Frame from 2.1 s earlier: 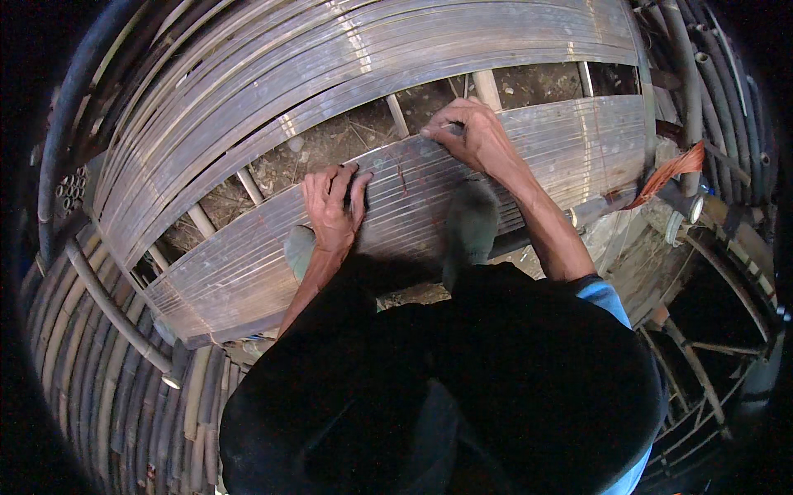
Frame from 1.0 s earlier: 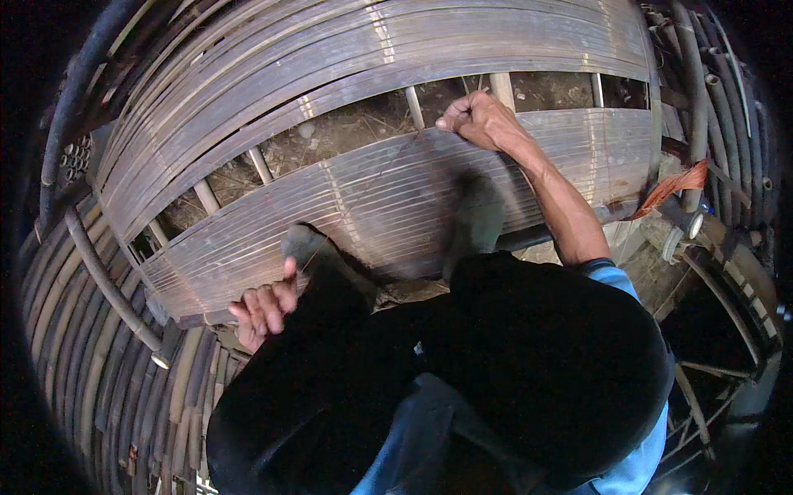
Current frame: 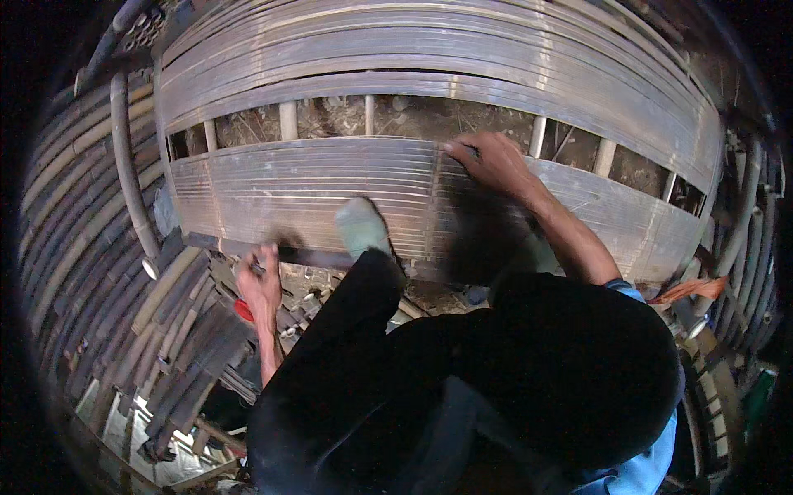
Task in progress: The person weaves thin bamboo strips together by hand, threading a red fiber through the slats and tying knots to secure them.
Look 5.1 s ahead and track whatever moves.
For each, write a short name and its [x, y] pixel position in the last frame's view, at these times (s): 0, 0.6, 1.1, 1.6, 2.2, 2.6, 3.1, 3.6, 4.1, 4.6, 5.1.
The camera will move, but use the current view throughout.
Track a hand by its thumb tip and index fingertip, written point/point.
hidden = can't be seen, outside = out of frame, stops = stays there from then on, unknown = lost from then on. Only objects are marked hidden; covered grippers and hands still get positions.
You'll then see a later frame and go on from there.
thin red fiber strand: [397, 176] [387, 114] hidden hidden hidden [264, 218] hidden hidden hidden [298, 181] [392, 164]
left hand: [271, 247]/[267, 254] [357, 128]/[355, 129] [202, 132]/[189, 115] [358, 164]/[345, 141] [351, 175]/[346, 176] [264, 226]/[270, 239] [348, 170]/[331, 156] [355, 191]/[356, 196] [324, 212]/[338, 227] [256, 174]/[279, 183] [306, 150]/[312, 135]
right hand: [451, 149]/[458, 148] [459, 147]/[460, 146] [463, 144]/[462, 141] [417, 140]/[422, 138] [415, 146]/[429, 145] [413, 142]/[430, 144] [412, 143]/[423, 142] [408, 141]/[418, 135] [367, 207]/[369, 197] [333, 194]/[326, 175] [622, 198]/[621, 194]

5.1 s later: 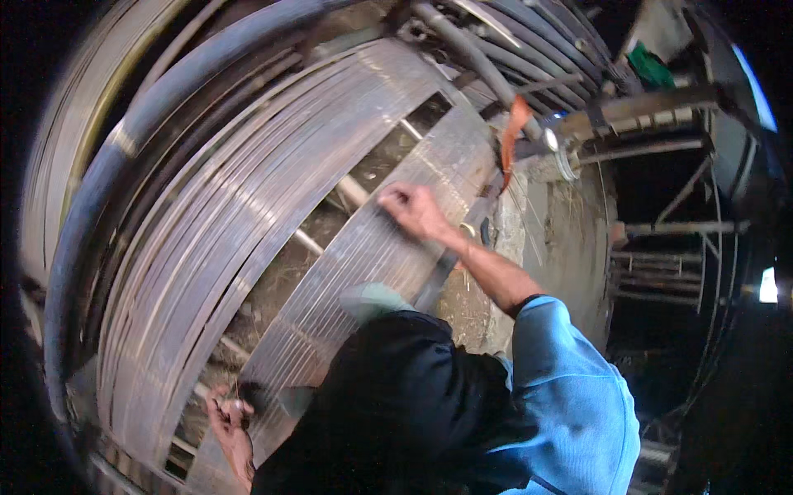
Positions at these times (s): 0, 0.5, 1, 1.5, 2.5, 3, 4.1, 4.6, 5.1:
orange woven sack strip: [512, 134] [512, 134] [499, 154] [481, 171] [468, 173] [470, 184] [443, 173] [435, 177] [485, 143]
thin red fiber strand: [266, 362] [296, 293] [332, 222] hidden hidden hidden hidden hidden hidden
long red fiber strand: hidden hidden hidden hidden hidden hidden hidden [475, 220] [511, 165]
left hand: [232, 400]/[226, 389] [209, 392]/[209, 391] [334, 235]/[333, 203] [457, 192]/[452, 183] [444, 185]/[441, 189] [452, 208]/[447, 207] [448, 205]/[441, 199] [439, 200]/[433, 194] [505, 201]/[506, 187]
right hand: [384, 200]/[383, 197] [506, 160]/[515, 157] [504, 164]/[500, 165] [491, 181]/[486, 185] [469, 202]/[463, 203] [479, 206]/[476, 204] [457, 233]/[454, 232] [482, 221]/[476, 223] [524, 163]/[512, 163]

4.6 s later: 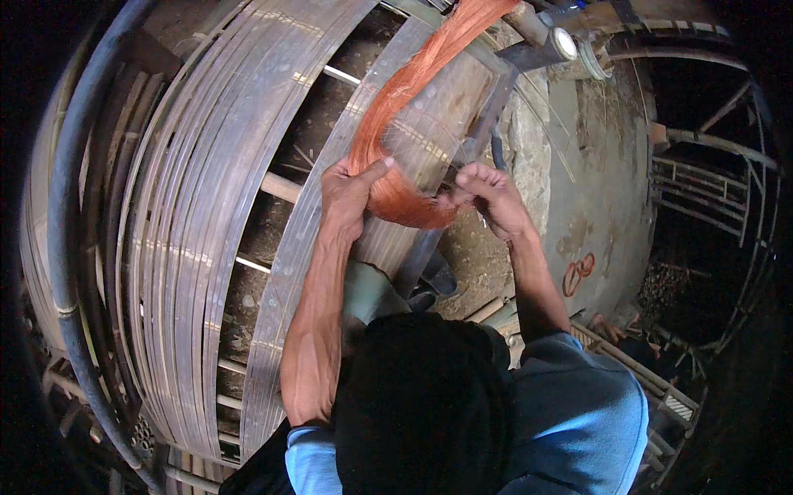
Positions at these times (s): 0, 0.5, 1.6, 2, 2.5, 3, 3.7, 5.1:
orange woven sack strip: [374, 134] [397, 91] [452, 81] [466, 74] [506, 75] [374, 192] stops
long red fiber strand: [451, 179] [469, 116] [153, 334] [202, 459] [174, 476] [146, 492] [212, 337] [248, 352]
left hand: [389, 164]/[383, 153] [463, 190]/[468, 156] unknown
right hand: [462, 179]/[453, 182] [492, 112]/[468, 112] [504, 147]/[510, 130] [516, 126]/[525, 115] [525, 82]/[531, 70] [120, 433]/[118, 397] [95, 279]/[100, 286] [275, 358]/[270, 349]

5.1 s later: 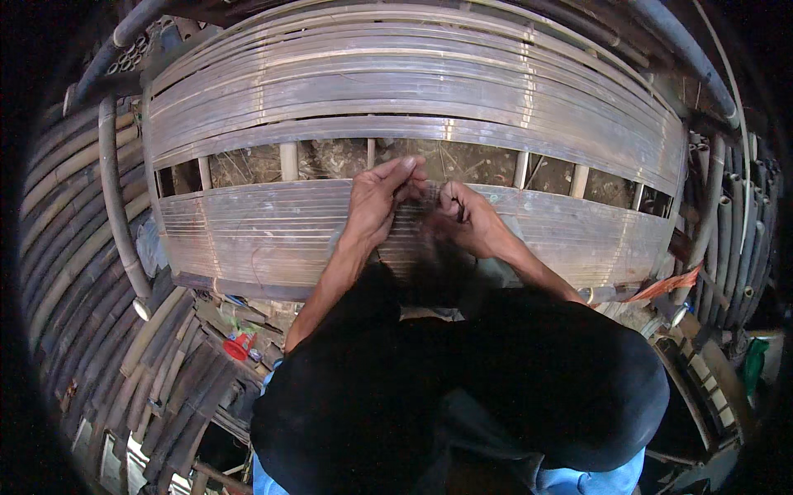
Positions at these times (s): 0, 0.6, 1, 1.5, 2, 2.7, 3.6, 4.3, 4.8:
thin red fiber strand: hidden [441, 197] [439, 205] [434, 213] [427, 224] hidden hidden hidden hidden
long red fiber strand: [430, 183] [446, 177] [444, 185] [438, 186] [425, 200] [246, 259] [301, 222] [348, 176] [357, 160]
left hand: [409, 163]/[420, 163] [442, 186]/[443, 187] [439, 192]/[439, 190] [436, 181]/[437, 176] [377, 183]/[387, 184] [134, 305]/[134, 304] [273, 221]/[275, 219] [325, 177]/[332, 172] [342, 157]/[351, 151]
right hand: [434, 217]/[453, 211] [450, 176]/[444, 178] [448, 182]/[449, 190] [441, 196]/[445, 193] [445, 200]/[445, 193] [374, 201]/[373, 185] [355, 187]/[358, 181] [355, 168]/[360, 152] [365, 166]/[373, 147]

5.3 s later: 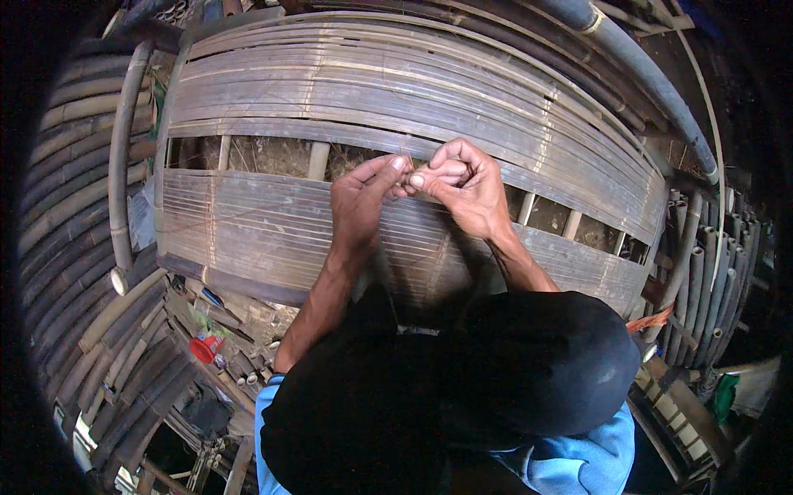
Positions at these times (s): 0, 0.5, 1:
left hand: [397, 162]/[406, 161] [404, 165]/[413, 164] [406, 190]/[409, 194]
right hand: [418, 179]/[433, 167] [419, 182]/[438, 170] [424, 187]/[416, 172]

